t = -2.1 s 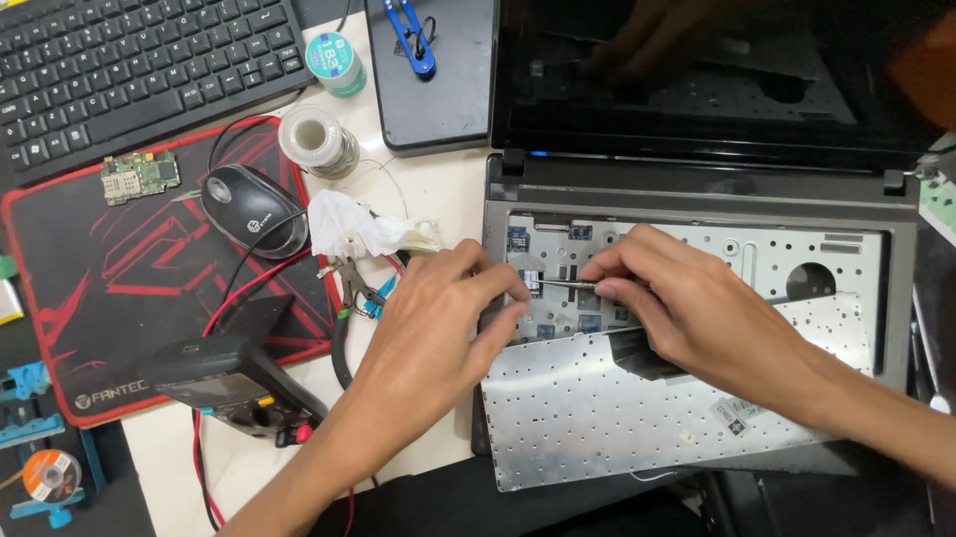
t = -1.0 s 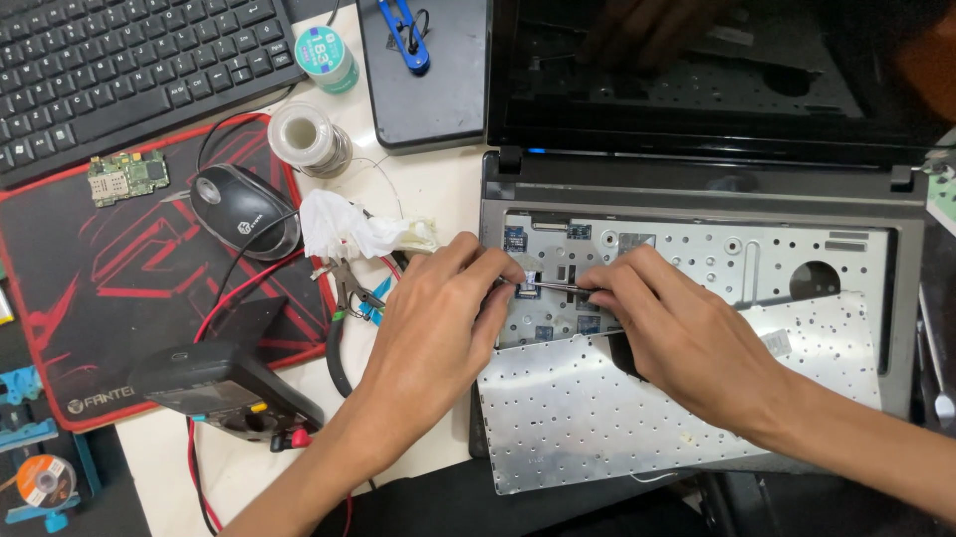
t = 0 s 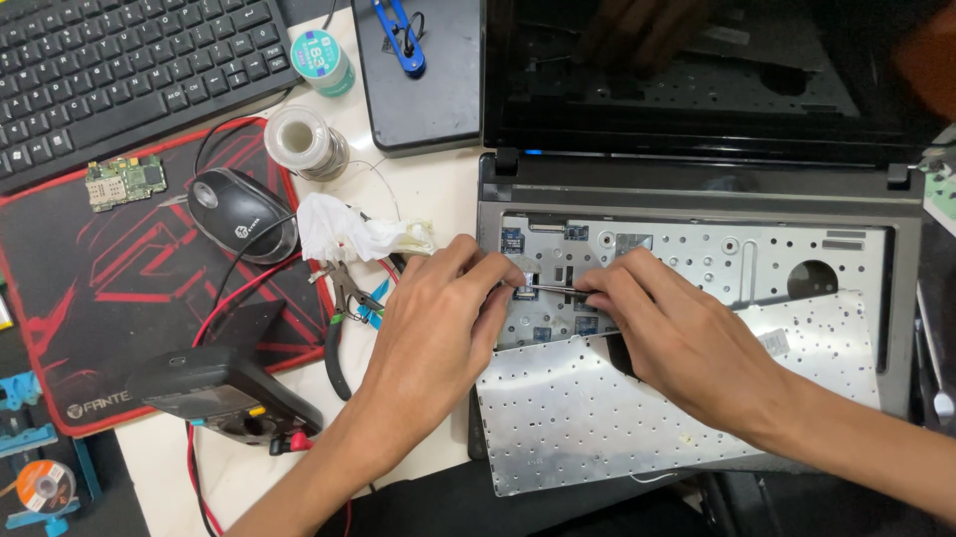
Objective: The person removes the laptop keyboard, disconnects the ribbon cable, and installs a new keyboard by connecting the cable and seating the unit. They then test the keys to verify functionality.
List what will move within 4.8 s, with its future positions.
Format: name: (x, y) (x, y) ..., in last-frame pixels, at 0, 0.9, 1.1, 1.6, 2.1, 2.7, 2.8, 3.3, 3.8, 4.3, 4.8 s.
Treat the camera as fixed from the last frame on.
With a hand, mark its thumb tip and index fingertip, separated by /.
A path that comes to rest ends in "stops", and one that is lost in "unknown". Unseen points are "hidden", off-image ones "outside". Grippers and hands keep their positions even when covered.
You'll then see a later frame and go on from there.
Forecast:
metal tweezers: (580, 291) (589, 290) (590, 287) (588, 289) (584, 294) (599, 287) (604, 282) (629, 282) (592, 288) stops
right hand: (594, 312)/(590, 285) (609, 307)/(605, 283) (606, 305)/(598, 280) (607, 304)/(596, 283) (598, 306)/(592, 289) (623, 308)/(611, 277) (622, 311)/(612, 275) (633, 313)/(615, 268) (594, 314)/(584, 274) (590, 306)/(572, 280) (591, 309)/(576, 280)

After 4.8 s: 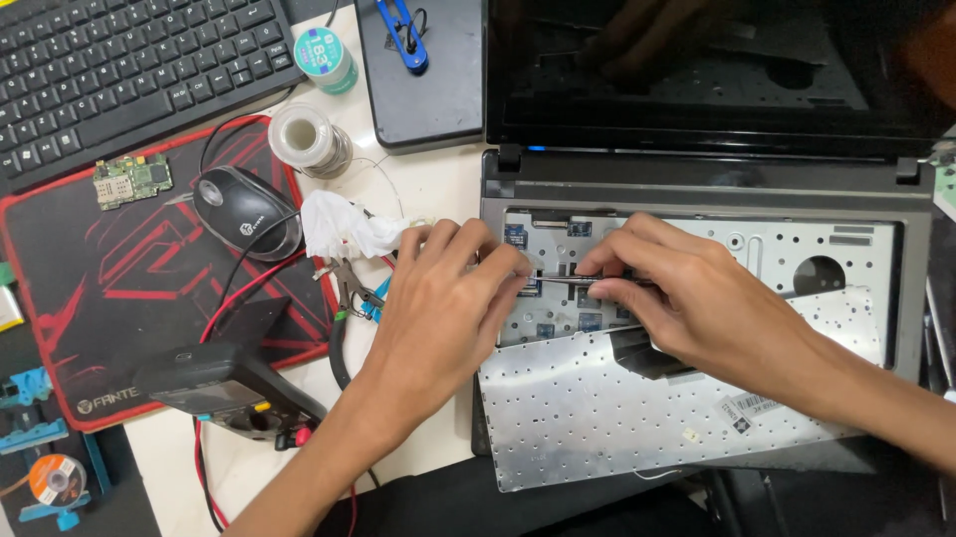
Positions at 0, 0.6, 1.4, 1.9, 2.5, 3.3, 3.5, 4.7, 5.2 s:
metal tweezers: (592, 280) (591, 282) (590, 284) (593, 284) (589, 286) (605, 282) (614, 283) stops
left hand: (519, 288)/(518, 273) (516, 288)/(519, 277) (518, 293)/(518, 280) (514, 291)/(518, 278) (498, 294)/(521, 276) (516, 304)/(524, 285) (516, 301)/(519, 285) (521, 303)/(518, 291) (530, 291)/(527, 279)
right hand: (597, 299)/(582, 271) (596, 302)/(581, 274) (589, 306)/(580, 280) (591, 309)/(588, 280) (594, 306)/(592, 288) (605, 308)/(611, 279) (613, 305)/(613, 276) stops

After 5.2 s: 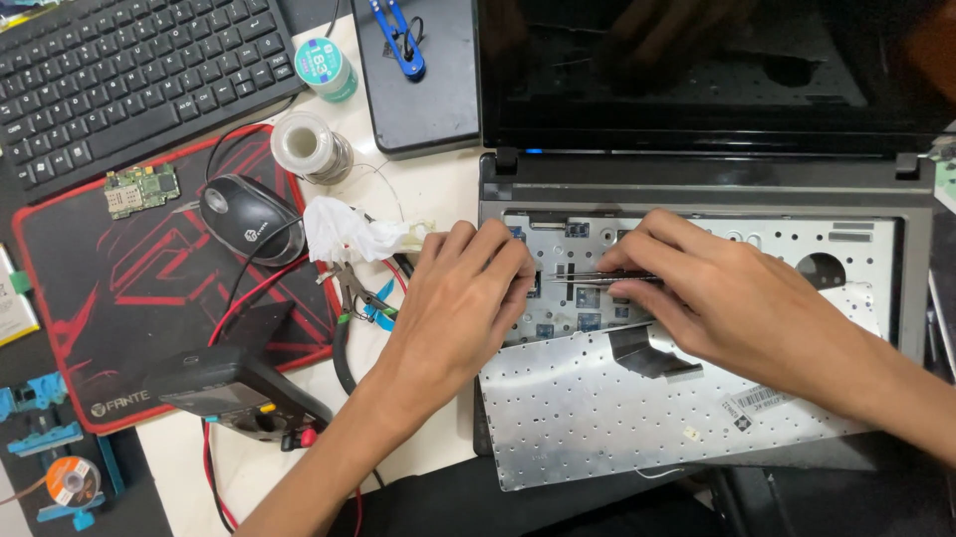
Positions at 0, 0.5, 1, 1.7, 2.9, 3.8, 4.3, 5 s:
black laptop keyboard with silver backing: (686, 388) (696, 394) (733, 402) (741, 410) (734, 413) (724, 413) stops
metal tweezers: (606, 277) (770, 324) (843, 397) (849, 334) (750, 332) (741, 329) stops
left hand: (524, 291)/(521, 279) (569, 317)/(562, 300) (729, 409)/(715, 359) (724, 327)/(698, 334) (665, 325)/(659, 314) (643, 328)/(662, 316) (634, 335)/(670, 320) (636, 335)/(674, 319)
right hand: (610, 300)/(607, 272) (749, 383)/(743, 290) (805, 469)/(798, 330) (863, 380)/(822, 323) (799, 364)/(774, 323) (777, 351)/(754, 317) (777, 350)/(750, 311) (780, 349)/(746, 310)

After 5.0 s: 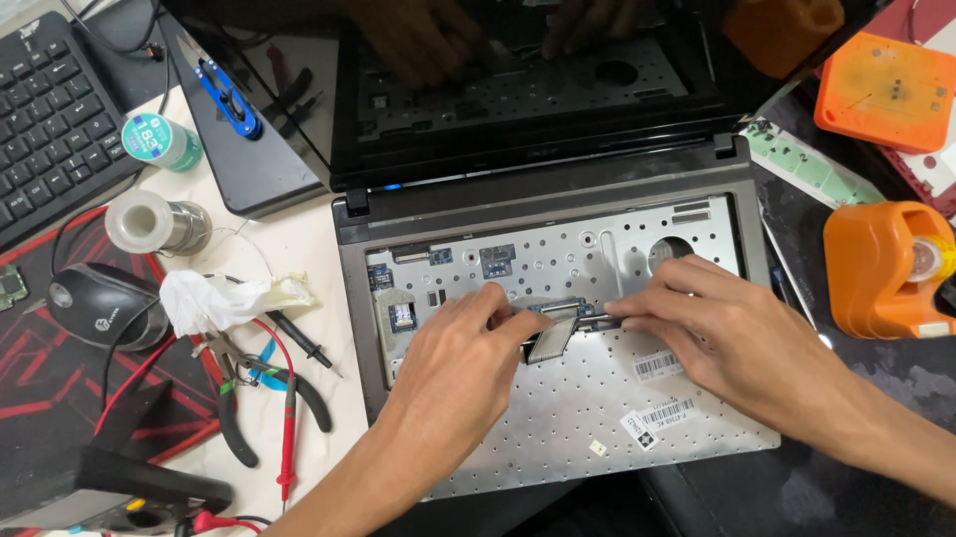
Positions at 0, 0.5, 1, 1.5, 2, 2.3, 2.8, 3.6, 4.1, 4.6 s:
metal tweezers: (605, 319) (603, 317) (603, 316) (650, 330) (630, 371) (616, 384) (596, 398) (624, 368) (814, 286) (802, 212)
left hand: (505, 346)/(538, 325) (509, 344)/(532, 324) (505, 359)/(543, 327) (500, 373)/(539, 316) (493, 373)/(542, 316) (497, 373)/(544, 314) (520, 396)/(546, 331) (522, 390)/(543, 325) (549, 398)/(562, 326) (580, 477)/(557, 340)
right hand: (640, 335)/(607, 303) (636, 331)/(608, 303) (646, 338)/(614, 304) (662, 356)/(629, 301) (636, 382)/(576, 316) (624, 398)/(569, 320) (599, 412)/(568, 314) (601, 384)/(571, 316) (775, 305)/(779, 261) (784, 253)/(810, 200)

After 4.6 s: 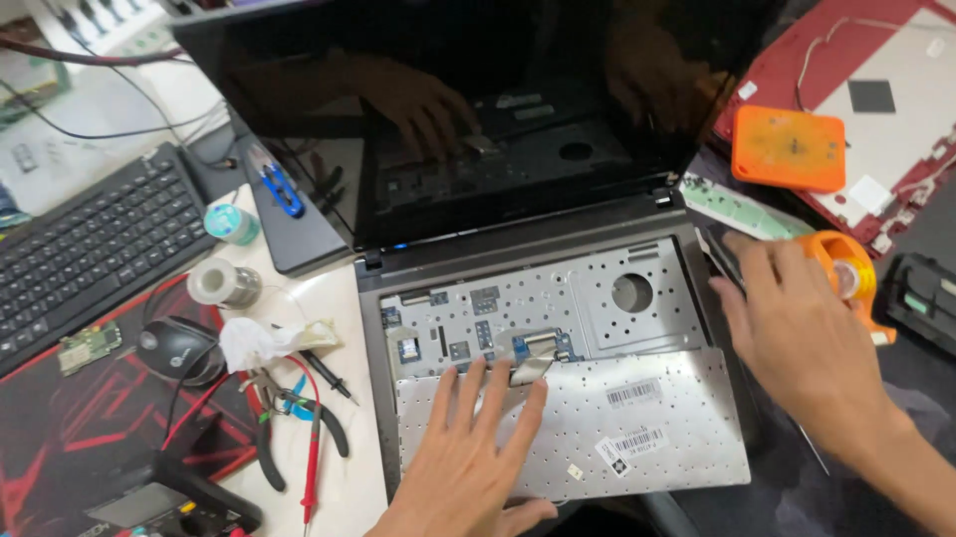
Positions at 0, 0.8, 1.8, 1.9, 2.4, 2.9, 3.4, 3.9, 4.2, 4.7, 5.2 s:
black laptop keyboard with silver backing: (568, 430) (545, 343) (524, 316) (517, 315) (516, 317) (529, 315) stops
metal tweezers: (721, 260) hidden hidden hidden hidden hidden hidden hidden (714, 285) stops
left hand: (559, 513)/(529, 380) (498, 386)/(473, 366) (457, 294)/(427, 284) (456, 294)/(424, 278) (483, 298)/(428, 268) (491, 298)/(438, 269) (489, 301)/(438, 276) (471, 329)/(437, 277) (457, 360)/(414, 309) (453, 364)/(419, 316) (466, 342)/(438, 290)
right hand: (714, 295)/(726, 250) (636, 337)/(628, 304) (579, 305)/(584, 240) (577, 309)/(582, 238) (563, 324)/(579, 230) (580, 314)/(591, 235) (583, 311)/(610, 235) (578, 310)/(595, 240) (576, 313)/(590, 246) (578, 310)/(596, 246) (590, 337)/(603, 260)

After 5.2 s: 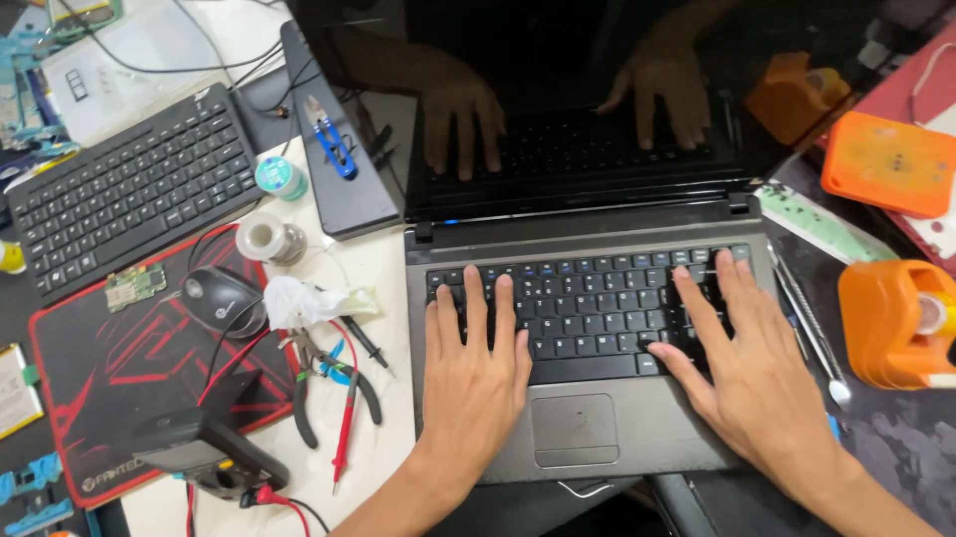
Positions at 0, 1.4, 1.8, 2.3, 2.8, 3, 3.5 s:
left hand: (524, 337)/(503, 280) (578, 345)/(587, 283) (537, 350)/(539, 290) (537, 351)/(556, 280) (540, 336)/(539, 269) (517, 307)/(468, 243) (488, 281)/(437, 227)
right hand: (658, 350)/(686, 271) (622, 333)/(633, 269) (614, 333)/(627, 275) (597, 263)/(601, 194) (615, 87)/outside (615, 85)/outside (600, 87)/outside

